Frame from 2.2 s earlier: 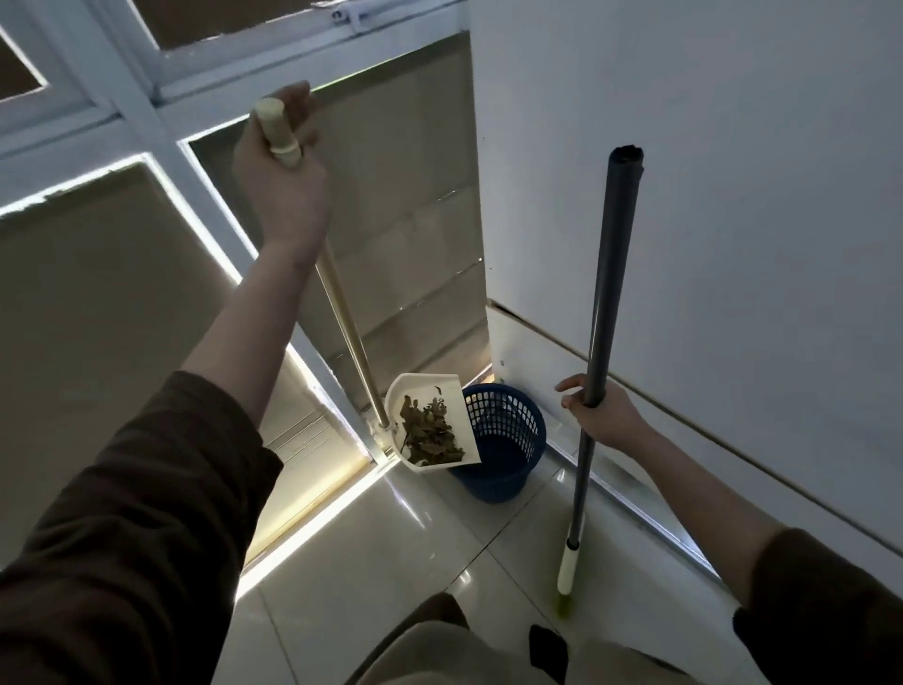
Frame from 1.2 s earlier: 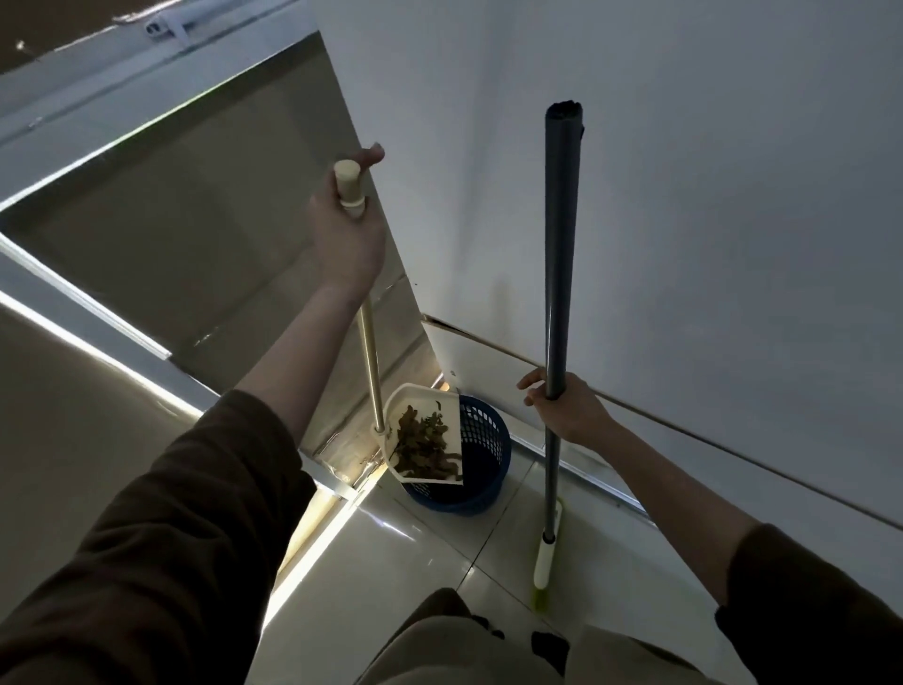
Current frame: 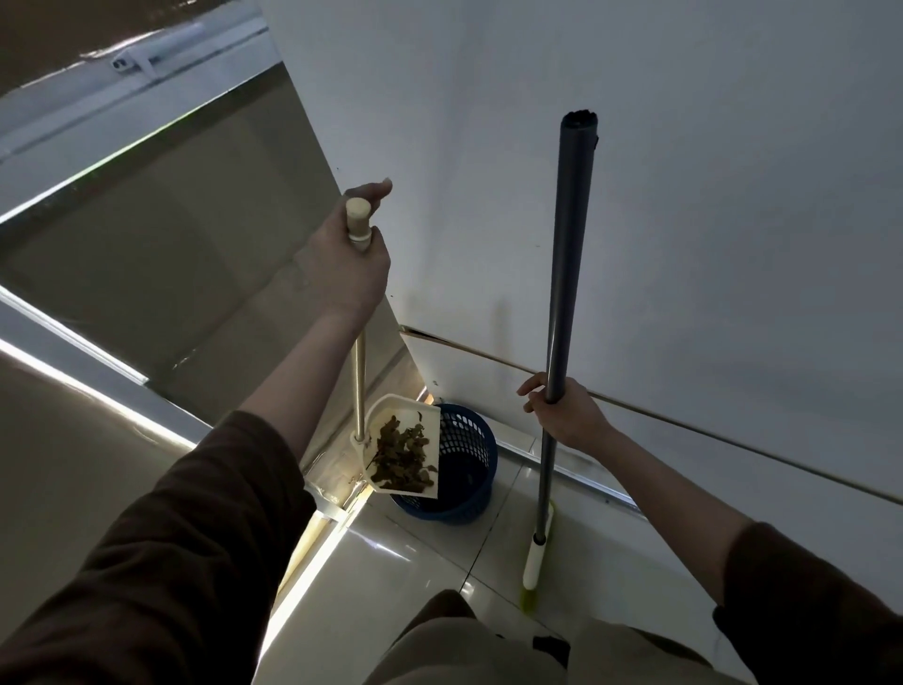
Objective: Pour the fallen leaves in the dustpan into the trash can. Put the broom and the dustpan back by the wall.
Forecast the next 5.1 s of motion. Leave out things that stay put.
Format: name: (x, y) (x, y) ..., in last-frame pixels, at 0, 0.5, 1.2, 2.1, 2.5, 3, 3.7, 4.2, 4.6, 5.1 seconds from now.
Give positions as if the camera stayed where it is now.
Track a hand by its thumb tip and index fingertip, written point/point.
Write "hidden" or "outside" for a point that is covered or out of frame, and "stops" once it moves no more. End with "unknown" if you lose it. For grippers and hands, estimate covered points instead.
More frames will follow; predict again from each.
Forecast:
cream long-handled dustpan: (394, 443) (405, 445) (418, 439) (416, 443) (416, 441) (409, 444) (425, 457) (516, 511) (586, 568) (548, 547)
gray-handled broom with green bristles: (555, 388) (563, 391) (566, 389) (577, 394) (581, 396) (589, 401) (609, 401) (674, 412) (736, 428) (729, 428)
pile of fallen leaves: (401, 456) (421, 461) (439, 453) (455, 479) stops
left hand: (366, 240)/(383, 194) (388, 247)/(410, 197) (414, 236)/(437, 192) (440, 248)/(470, 205) (441, 242)/(466, 198) (458, 252)/(492, 210) (427, 210)/(458, 154) (477, 191)/(524, 127) (564, 287)/(604, 234) (553, 387)/(585, 350)
right hand: (537, 397)/(521, 398) (544, 399)/(529, 399) (547, 397)/(532, 398) (559, 401)/(543, 401) (562, 402)/(546, 403) (569, 404)/(553, 407) (586, 403)/(569, 407) (642, 411)/(633, 404) (695, 423)/(688, 416) (698, 429)/(681, 422)

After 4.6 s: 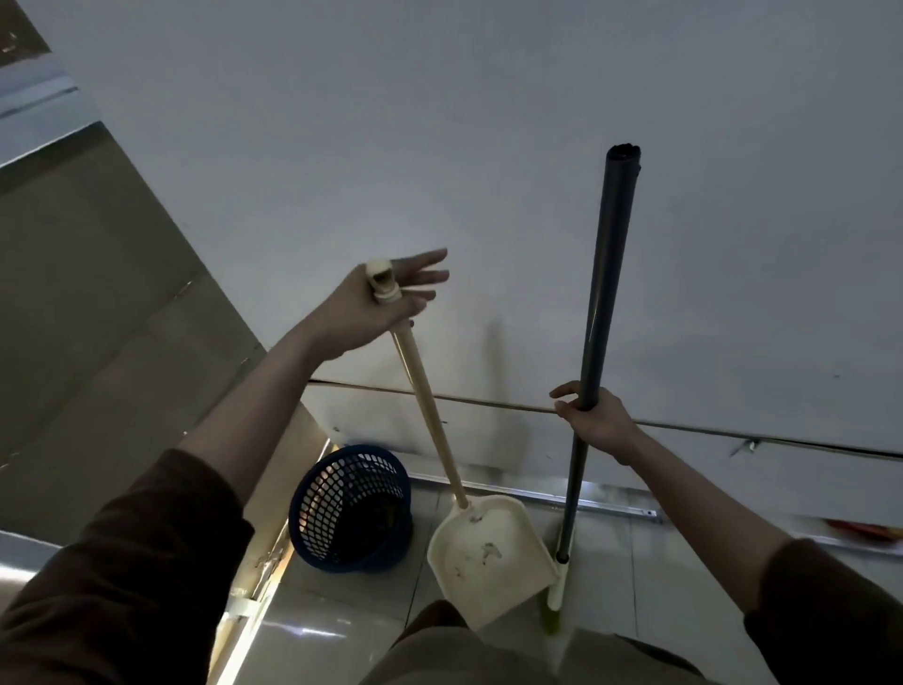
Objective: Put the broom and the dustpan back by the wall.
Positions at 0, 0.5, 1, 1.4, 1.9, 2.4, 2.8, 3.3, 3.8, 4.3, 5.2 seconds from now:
cream long-handled dustpan: (487, 549) (462, 549) (433, 521) (435, 510) (428, 507) (432, 497) (427, 497) (379, 504) stops
gray-handled broom with green bristles: (587, 398) (582, 400) (548, 398) (557, 393) (558, 399) (566, 416) (567, 423) (542, 423) (438, 407) (400, 392) (397, 350)
left hand: (420, 302)/(443, 253) (438, 398)/(458, 359) (437, 410)/(450, 382) (448, 389)/(459, 366) (444, 378)/(449, 357) (451, 364)/(453, 352) (451, 359)/(454, 341) (471, 333)/(489, 297) (443, 335)/(446, 286) (393, 297)/(407, 250) (409, 262)/(382, 178)
right hand: (557, 402)/(551, 398) (561, 406)/(548, 404) (528, 405)/(516, 404) (537, 402)/(525, 399) (539, 408)/(526, 403) (545, 421)/(531, 417) (546, 426)/(533, 421) (514, 419)/(516, 433) (445, 418)/(448, 437) (403, 423)/(416, 417) (388, 372)/(411, 299)

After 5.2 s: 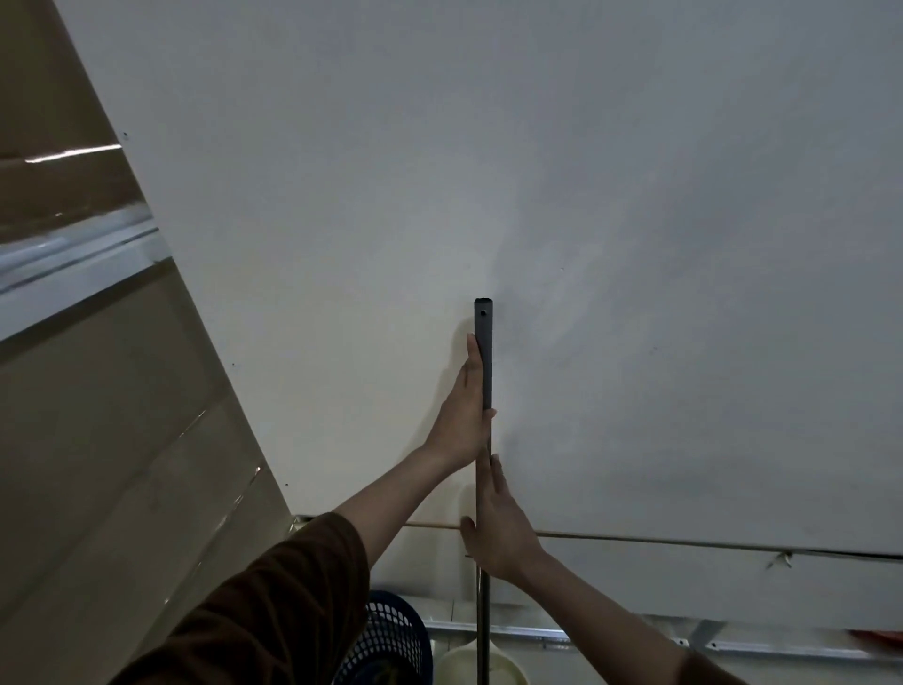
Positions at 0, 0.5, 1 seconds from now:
left hand: (491, 404)/(471, 332) (483, 419)/(481, 337) (442, 439)/(458, 368)
right hand: (465, 516)/(487, 438) (477, 512)/(489, 432) (477, 497)/(484, 422)

